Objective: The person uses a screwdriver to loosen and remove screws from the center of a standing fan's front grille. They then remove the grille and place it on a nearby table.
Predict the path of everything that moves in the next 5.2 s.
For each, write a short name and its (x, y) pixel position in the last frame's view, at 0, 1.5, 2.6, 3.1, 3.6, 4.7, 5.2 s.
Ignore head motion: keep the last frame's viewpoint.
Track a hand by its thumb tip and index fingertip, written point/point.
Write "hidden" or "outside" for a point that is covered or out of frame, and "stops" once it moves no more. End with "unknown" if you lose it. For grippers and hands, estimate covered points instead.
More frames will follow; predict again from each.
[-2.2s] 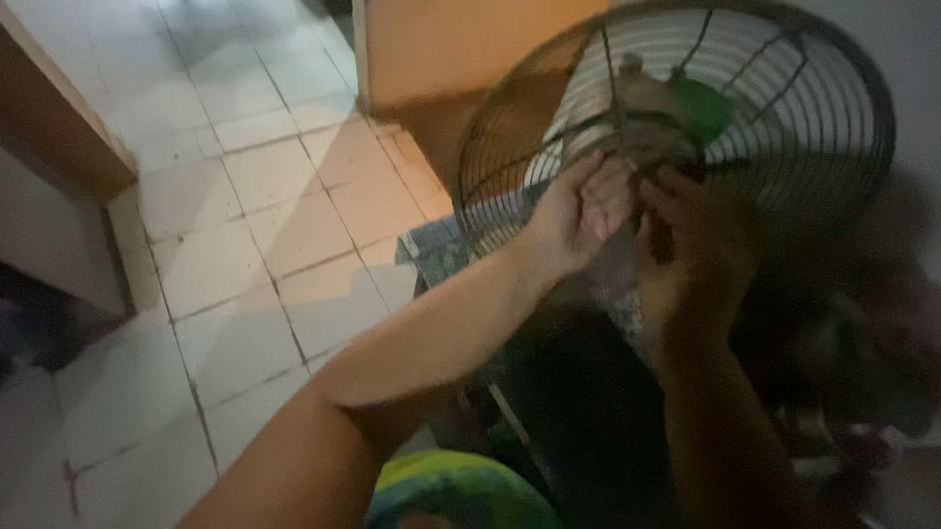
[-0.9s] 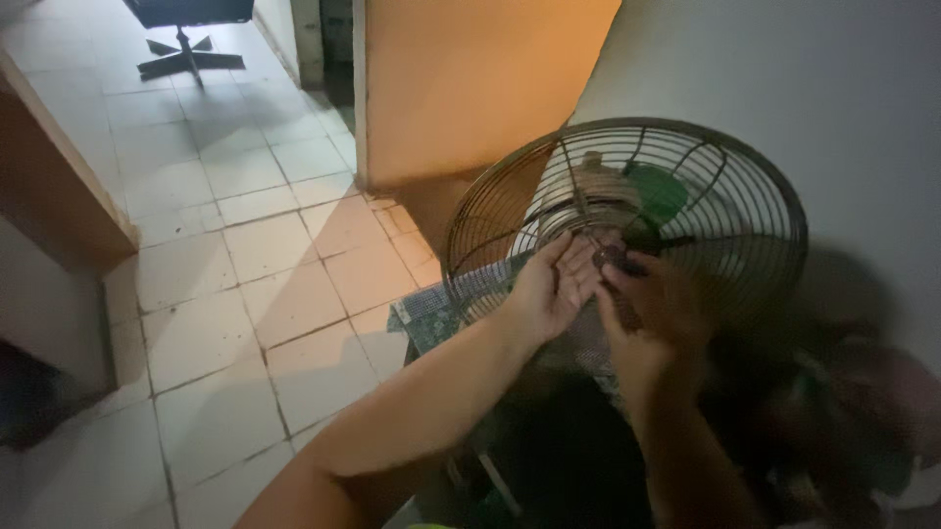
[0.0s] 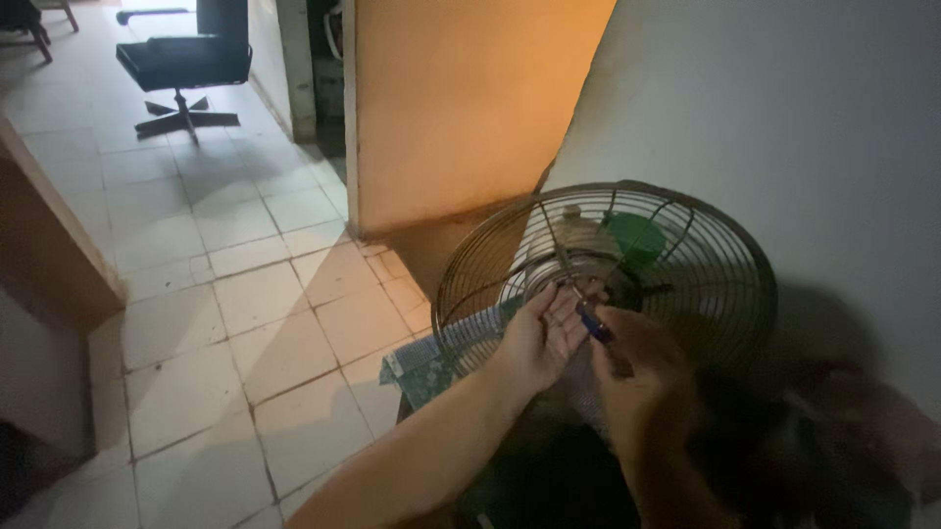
blue-handled screwdriver: (593, 322) (602, 327) (628, 342) (633, 424) (632, 513) (649, 356) (640, 351)
small metal screw: hidden (570, 300) (548, 357) (556, 458) hidden hidden hidden
left hand: (550, 284)/(586, 286) (555, 281)/(582, 284) (538, 358)/(551, 354) (545, 466)/(552, 453) outside (574, 313)/(591, 315) (589, 306)/(602, 314)
right hand: (596, 349)/(607, 316) (599, 354)/(606, 344) (633, 366)/(644, 360) (649, 439)/(656, 443) outside/(655, 526) (649, 382)/(671, 367) (638, 366)/(660, 352)

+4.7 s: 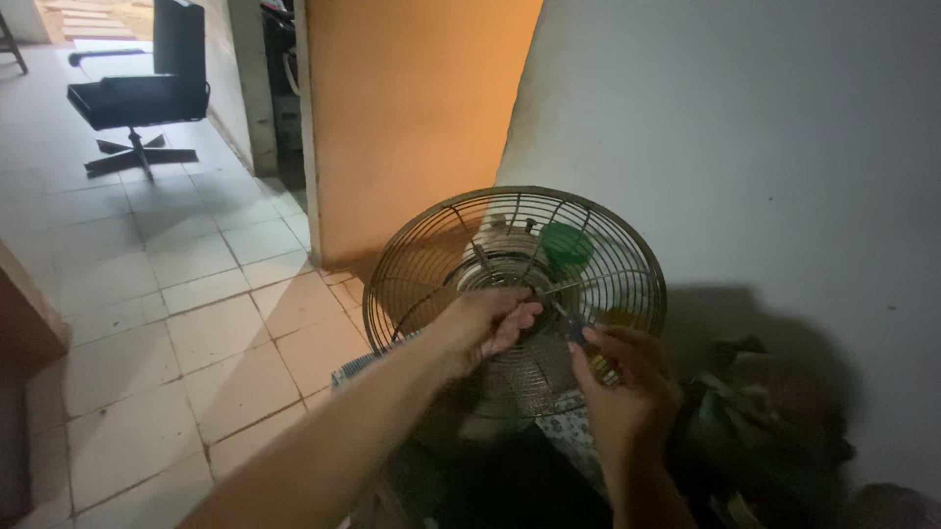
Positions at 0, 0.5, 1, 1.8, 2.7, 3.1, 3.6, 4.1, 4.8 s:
blue-handled screwdriver: (575, 328) (567, 325) (576, 324) (559, 330) (554, 323) stops
left hand: (512, 299)/(531, 301) (527, 292)/(542, 300) (552, 331)/(533, 305) (543, 328)/(539, 297) (533, 317)/(544, 296) (533, 312)/(557, 292) (524, 319)/(546, 297) (523, 313)/(552, 306) (518, 315)/(541, 300)
right hand: (577, 353)/(593, 335) (568, 340)/(583, 323) (580, 346)/(599, 331) (562, 352)/(570, 332) (550, 346)/(564, 324) (550, 350)/(563, 325) (546, 349)/(561, 324) (549, 346)/(559, 320) (547, 347)/(569, 330)

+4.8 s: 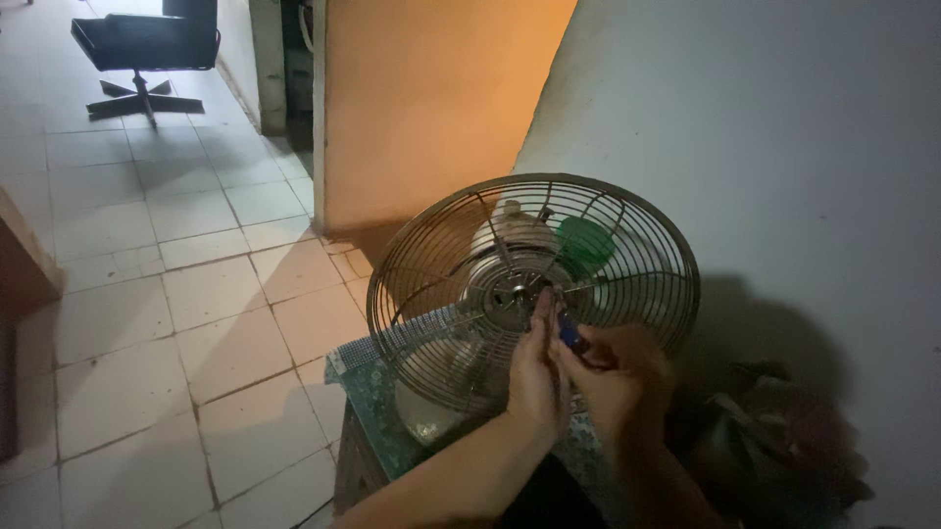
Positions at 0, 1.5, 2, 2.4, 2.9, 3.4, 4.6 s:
right hand: (562, 353)/(587, 338) (562, 354)/(562, 328) (580, 361)/(571, 335) (585, 370)/(579, 355) (573, 347)/(583, 329) (571, 341)/(588, 324) (559, 338)/(572, 316)

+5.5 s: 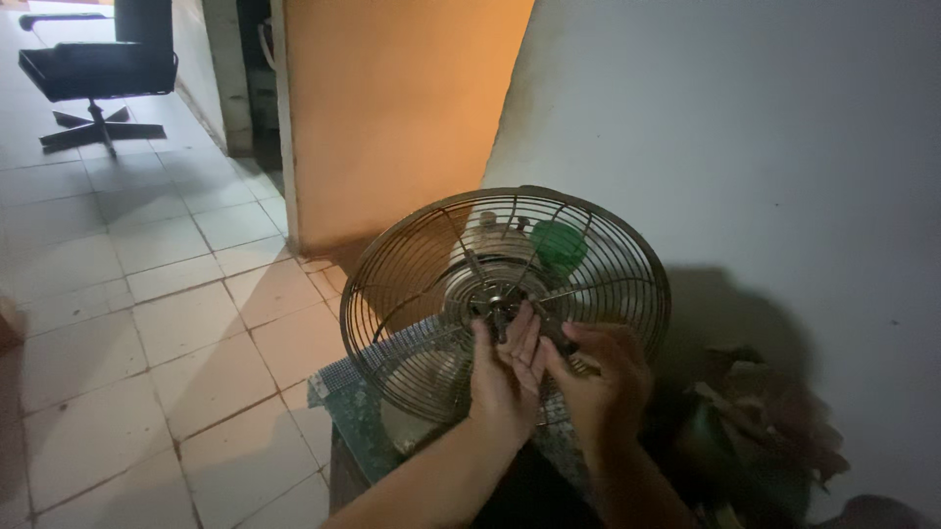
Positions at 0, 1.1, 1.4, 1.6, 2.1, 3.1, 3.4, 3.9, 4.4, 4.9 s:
blue-handled screwdriver: (559, 338) (551, 337) (551, 339) (549, 335) (546, 325) (547, 322) (549, 318) (547, 315) (552, 328) (566, 333)
left hand: (478, 324)/(526, 310) (504, 323)/(530, 311) (502, 324)/(532, 310) (502, 321)/(532, 307) (498, 325)/(524, 310) (499, 324)/(527, 306) stops
right hand: (549, 347)/(569, 331) (551, 343)/(568, 332) (547, 349)/(562, 332) (553, 356)/(558, 330) (563, 369)/(547, 339) (555, 355)/(544, 333) (554, 350)/(546, 325) (550, 353)/(549, 328) (555, 350)/(561, 318) (555, 344)/(574, 322)

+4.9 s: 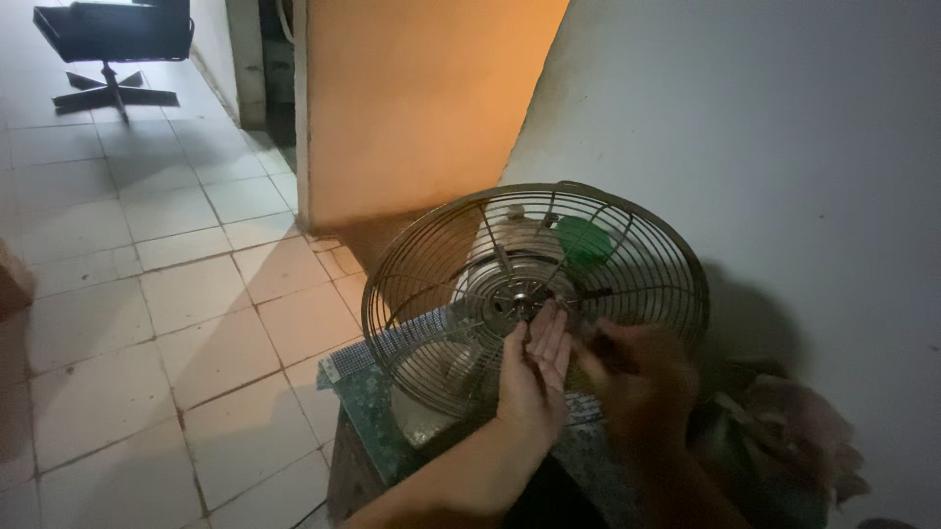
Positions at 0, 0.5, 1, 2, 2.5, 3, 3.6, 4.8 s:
blue-handled screwdriver: (595, 341) (574, 340) (577, 343) (575, 333) (569, 320) (566, 354) (569, 356) (569, 330)
right hand: (583, 352)/(605, 331) (579, 369)/(577, 349) (566, 361)/(584, 333) (570, 354)/(580, 326) (569, 357)/(567, 322) (559, 359)/(562, 332) (556, 364)/(567, 337) (569, 364)/(567, 338)

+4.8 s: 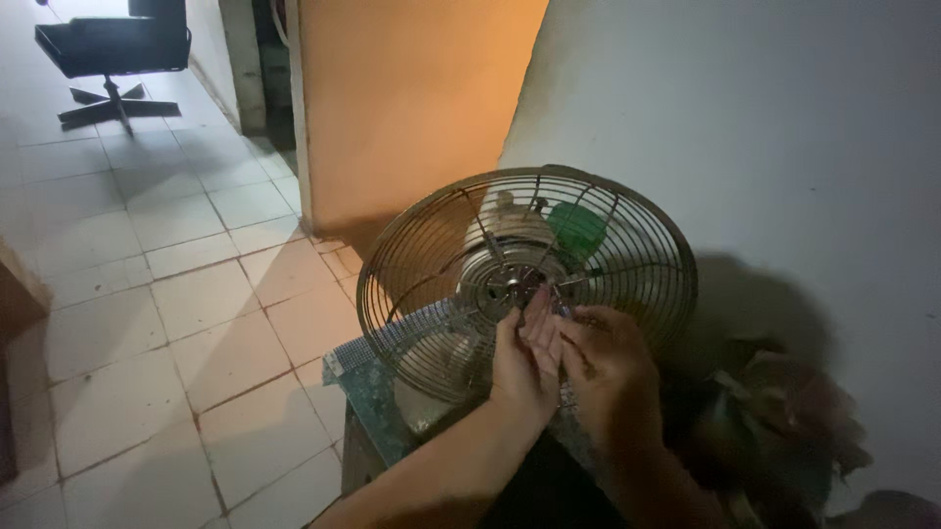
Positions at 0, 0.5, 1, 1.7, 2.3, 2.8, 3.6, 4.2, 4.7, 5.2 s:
right hand: (567, 346)/(565, 320) (565, 344)/(570, 317) (571, 348)/(578, 320) (554, 351)/(567, 316) (567, 339)/(561, 315) (552, 347)/(562, 320) (560, 332)/(567, 306) (568, 340)/(562, 321) (563, 340)/(570, 312) (568, 330)/(573, 303)

